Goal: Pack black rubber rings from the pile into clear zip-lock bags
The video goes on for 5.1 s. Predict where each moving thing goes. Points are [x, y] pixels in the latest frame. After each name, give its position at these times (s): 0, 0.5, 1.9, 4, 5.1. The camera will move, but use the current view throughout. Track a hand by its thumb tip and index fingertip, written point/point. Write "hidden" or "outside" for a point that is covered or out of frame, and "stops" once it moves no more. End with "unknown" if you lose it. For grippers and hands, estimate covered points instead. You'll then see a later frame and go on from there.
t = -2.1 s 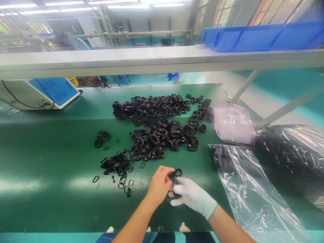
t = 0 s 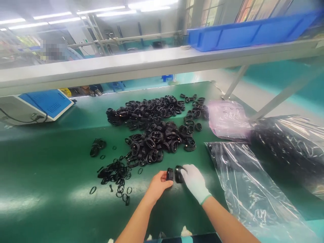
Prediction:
stack of black rubber rings: [179, 174] [181, 170] [186, 175] [181, 176] [181, 177]
bundle of black rubber rings: [170, 175] [181, 186] [178, 176] hidden hidden
left hand: [172, 183]/[172, 174] [173, 180]/[180, 171] [181, 188]/[178, 167] [180, 189]/[176, 168] [155, 201]/[150, 179]
right hand: [182, 170]/[181, 169] [183, 185]/[175, 175] [184, 174]/[182, 171] unknown

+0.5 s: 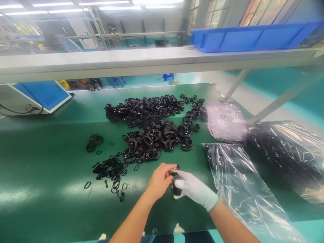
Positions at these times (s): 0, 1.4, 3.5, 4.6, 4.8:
stack of black rubber rings: [177, 169] [182, 174] [177, 174] stops
bundle of black rubber rings: [176, 184] [174, 175] hidden hidden hidden
bundle of black rubber rings: hidden hidden hidden [151, 187] [160, 181]
left hand: [169, 178]/[176, 169] [176, 186]/[174, 165] [175, 187]/[173, 166] [150, 198]/[146, 177] [161, 193]/[158, 172]
right hand: [178, 183]/[171, 173] [180, 172]/[178, 169] unknown

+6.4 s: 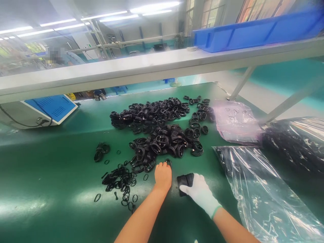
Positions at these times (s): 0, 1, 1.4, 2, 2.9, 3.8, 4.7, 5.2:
bundle of black rubber rings: [169, 164] [169, 165] [170, 167] [170, 168] [175, 184] hidden hidden hidden
bundle of black rubber rings: hidden hidden hidden hidden hidden [168, 192] [170, 208] [169, 218]
left hand: [170, 173]/[169, 172] [167, 163]/[167, 162] [171, 172]/[169, 170] [169, 173]/[168, 170] [181, 198]/[178, 176] [174, 202]/[166, 182] [172, 210]/[170, 209] [168, 209]/[165, 216]
right hand: [184, 186]/[191, 181] [184, 187]/[191, 181] [184, 187]/[191, 180] [184, 187]/[191, 181] [184, 186]/[192, 179] [191, 178]/[197, 171] [169, 223]/[166, 195] [168, 225]/[162, 213]

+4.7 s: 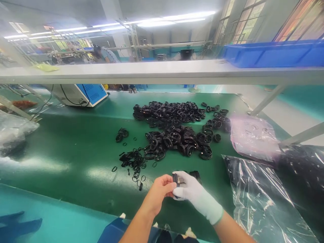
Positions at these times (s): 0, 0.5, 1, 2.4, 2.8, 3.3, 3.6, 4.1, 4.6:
bundle of black rubber rings: [176, 185] [173, 192] [173, 191] [173, 194] [170, 195] [165, 190] [163, 184] [162, 180] [162, 180]
left hand: [177, 185]/[176, 186] [174, 184]/[170, 190] [173, 186]/[170, 191] [172, 187]/[169, 190] [165, 185]/[173, 182] [161, 180]/[170, 179] [159, 175]/[166, 176] [189, 188]/[187, 167] [186, 187]/[188, 168]
right hand: [174, 192]/[173, 176] [173, 193]/[168, 186] [171, 194]/[168, 188] [171, 199]/[169, 190] [169, 197]/[164, 187] [167, 184]/[162, 182] [183, 179]/[182, 177] [194, 181]/[199, 169] [195, 182]/[195, 172]

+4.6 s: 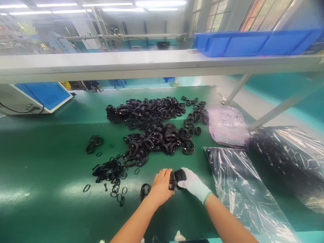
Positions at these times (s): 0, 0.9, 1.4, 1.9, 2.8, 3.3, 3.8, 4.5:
stack of black rubber rings: [180, 178] [179, 179] [177, 179] [174, 179] [174, 180] [172, 181] [171, 179] [170, 176]
left hand: [172, 192]/[173, 171] [177, 194]/[174, 171] [163, 194]/[165, 172] [172, 196]/[169, 173] [157, 183]/[160, 177] [163, 196]/[166, 175] [164, 195]/[166, 173] [161, 183]/[165, 175]
right hand: [181, 184]/[180, 172] [180, 183]/[180, 171] [175, 182]/[178, 174] [173, 181]/[179, 175] [171, 181]/[179, 176] [172, 182]/[179, 175] [168, 184]/[183, 170] [167, 181]/[177, 167]

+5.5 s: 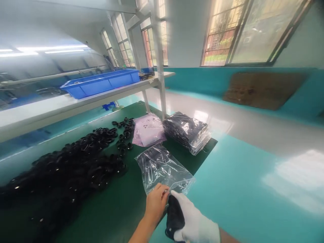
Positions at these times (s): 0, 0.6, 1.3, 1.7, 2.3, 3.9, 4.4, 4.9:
stack of black rubber rings: [174, 216] [168, 185] [164, 167] [163, 168] [170, 170] hidden hidden hidden
bundle of black rubber rings: hidden hidden hidden hidden hidden outside outside [94, 238]
left hand: [165, 193]/[169, 193] [165, 195]/[170, 194] [172, 198]/[175, 200] [157, 174]/[165, 167] [150, 183]/[152, 191] outside outside outside
right hand: [179, 232]/[172, 191] [171, 193]/[171, 171] [165, 169]/[170, 156] [167, 171]/[171, 157] [166, 192]/[164, 184] [132, 223]/[134, 216] outside/[89, 237] [108, 235]/[107, 220]

